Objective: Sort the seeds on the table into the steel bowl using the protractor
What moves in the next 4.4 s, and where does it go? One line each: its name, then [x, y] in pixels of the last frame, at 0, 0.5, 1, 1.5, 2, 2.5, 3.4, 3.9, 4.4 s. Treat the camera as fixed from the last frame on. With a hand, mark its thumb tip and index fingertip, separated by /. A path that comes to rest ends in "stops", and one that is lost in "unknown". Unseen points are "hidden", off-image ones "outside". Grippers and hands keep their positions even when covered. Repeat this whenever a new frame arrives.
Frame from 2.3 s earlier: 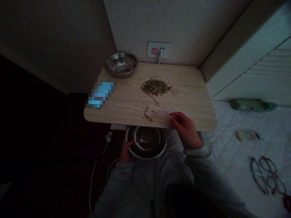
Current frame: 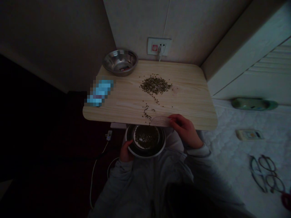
clear plastic protractor: [161, 121] [158, 121] [155, 120] [155, 119] [155, 121] [153, 115] [151, 115] [147, 117] [143, 118]
steel bowl with seeds: [145, 139] [145, 139] [145, 139] [144, 139] [144, 139] [143, 139] [140, 138] stops
left hand: [132, 140]/[133, 140] [132, 140]/[132, 139] [130, 141]/[129, 139] [131, 140]/[131, 139] [131, 141]/[129, 138] [131, 140]/[131, 139] [128, 139]/[129, 138] [127, 139]/[129, 138] [126, 139]/[128, 138]
right hand: [171, 122]/[168, 119] [169, 123]/[166, 119] [166, 121]/[163, 118] [165, 121]/[162, 117] [166, 122]/[162, 118] [162, 117]/[159, 113] [160, 118]/[157, 114] [157, 119]/[154, 115] [154, 120]/[151, 116]

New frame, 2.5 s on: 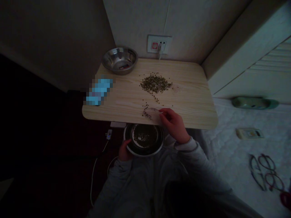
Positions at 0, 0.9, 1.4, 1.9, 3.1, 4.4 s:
clear plastic protractor: [153, 114] [151, 114] [147, 116] [143, 117] [154, 117] [184, 102]
steel bowl with seeds: [143, 138] [140, 137] [140, 137] [138, 136] [145, 139] [149, 142]
left hand: [131, 139]/[131, 138] [128, 138]/[129, 137] [127, 138]/[129, 137] [126, 138]/[127, 137] [133, 139]/[133, 138] [139, 148]/[135, 141]
right hand: [162, 116]/[159, 112] [160, 117]/[157, 113] [157, 118]/[154, 114] [154, 119]/[151, 115] [163, 118]/[160, 115] [194, 105]/[193, 101]

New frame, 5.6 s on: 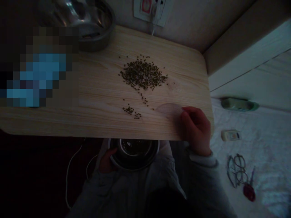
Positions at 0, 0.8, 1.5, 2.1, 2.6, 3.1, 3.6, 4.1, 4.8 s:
clear plastic protractor: [170, 111] [162, 116] [160, 120] [152, 116] [147, 117] [155, 121] [153, 120] [148, 120] [141, 125]
right hand: [184, 116]/[182, 111] [176, 116]/[173, 112] [174, 125]/[172, 120] [167, 120]/[164, 114] [163, 120]/[160, 114] [170, 125]/[167, 119] [167, 129]/[165, 123] [163, 126]/[161, 120] [157, 129]/[153, 123]

